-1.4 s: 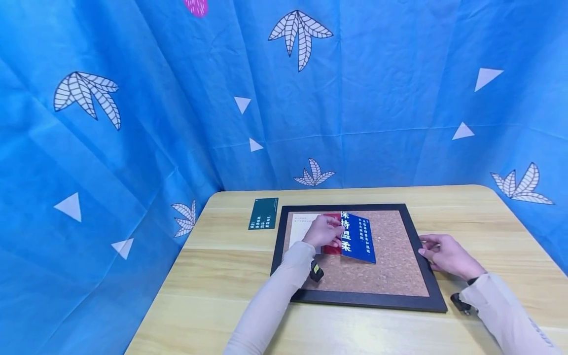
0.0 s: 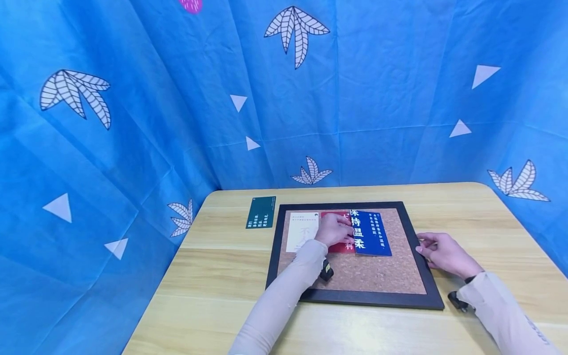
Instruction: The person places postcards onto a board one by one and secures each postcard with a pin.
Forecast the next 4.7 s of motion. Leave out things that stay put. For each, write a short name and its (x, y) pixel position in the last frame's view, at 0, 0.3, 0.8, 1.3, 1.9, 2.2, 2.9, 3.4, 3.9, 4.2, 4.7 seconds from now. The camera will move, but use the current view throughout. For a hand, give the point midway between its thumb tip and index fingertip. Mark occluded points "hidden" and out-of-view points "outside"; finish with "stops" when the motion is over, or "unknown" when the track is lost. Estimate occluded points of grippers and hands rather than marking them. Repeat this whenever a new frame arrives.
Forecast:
left hand: (351, 230) (353, 230) (354, 226) (364, 245) (364, 244) stops
right hand: (415, 244) (415, 244) (416, 244) (416, 244) (416, 244) (416, 244) (416, 244) (425, 246) (441, 261) (445, 276) (448, 296)

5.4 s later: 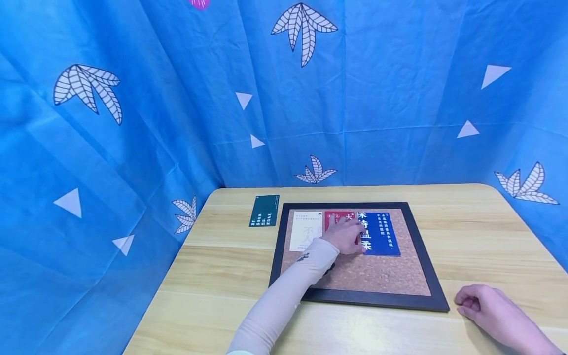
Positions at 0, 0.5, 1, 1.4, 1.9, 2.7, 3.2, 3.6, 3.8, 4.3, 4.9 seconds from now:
small metal thumbtack: hidden hidden (460, 294) (458, 291) (453, 281) (443, 252) (436, 239) (427, 228) (423, 226) (415, 218) (404, 213)
right hand: (456, 308) (460, 302) (460, 296) (457, 294) (452, 285) (442, 253) (434, 241) (426, 231) (422, 227) (414, 220) (404, 214)

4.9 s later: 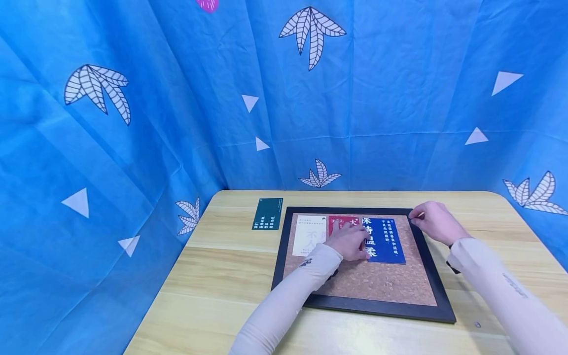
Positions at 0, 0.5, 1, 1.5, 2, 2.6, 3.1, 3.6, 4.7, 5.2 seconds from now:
small metal thumbtack: (410, 219) (404, 219) (398, 219) (393, 218) (392, 220) (390, 220) (389, 221) hidden hidden hidden
right hand: (410, 220) (403, 220) (397, 220) (393, 220) (392, 221) (390, 222) (389, 223) (392, 222) stops

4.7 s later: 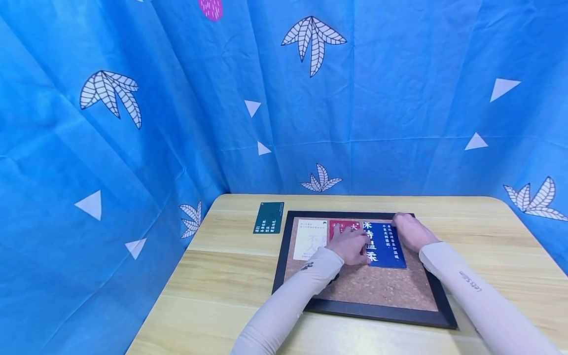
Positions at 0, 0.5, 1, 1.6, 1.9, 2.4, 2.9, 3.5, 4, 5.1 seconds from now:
left hand: (368, 256) (368, 256) (368, 256) (368, 255) (369, 254) (369, 254) (368, 254) (369, 254) (369, 254) (338, 219)
right hand: (394, 229) (393, 231) (392, 232) (393, 232) (392, 230) (398, 225) (415, 235) (422, 242) stops

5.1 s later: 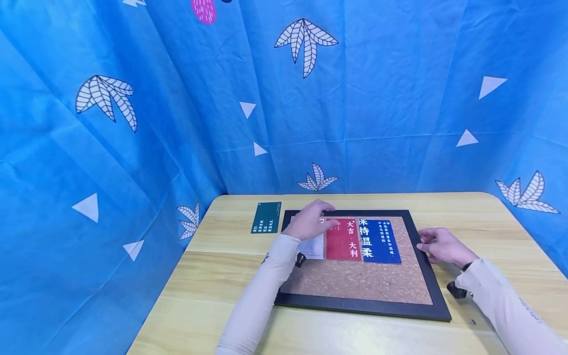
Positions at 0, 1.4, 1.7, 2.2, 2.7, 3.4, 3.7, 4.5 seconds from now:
left hand: (333, 217) (252, 218) (259, 225) (259, 229) (252, 224) (249, 221) (247, 219) (257, 212)

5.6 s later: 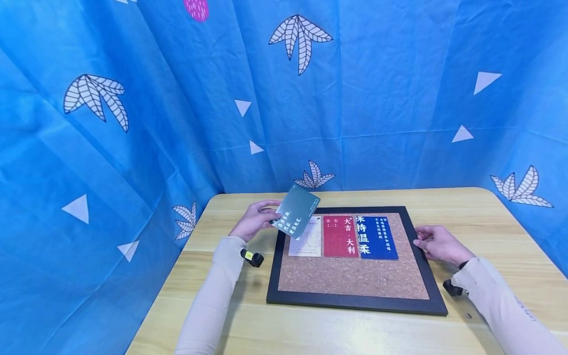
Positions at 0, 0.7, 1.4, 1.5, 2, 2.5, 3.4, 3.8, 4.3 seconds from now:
dark green postcard: (296, 212) (312, 230) (330, 254) (331, 257) (336, 267) (340, 271) (342, 276) stops
left hand: (277, 210) (295, 223) (313, 242) (315, 244) (322, 254) (326, 259) (328, 264) stops

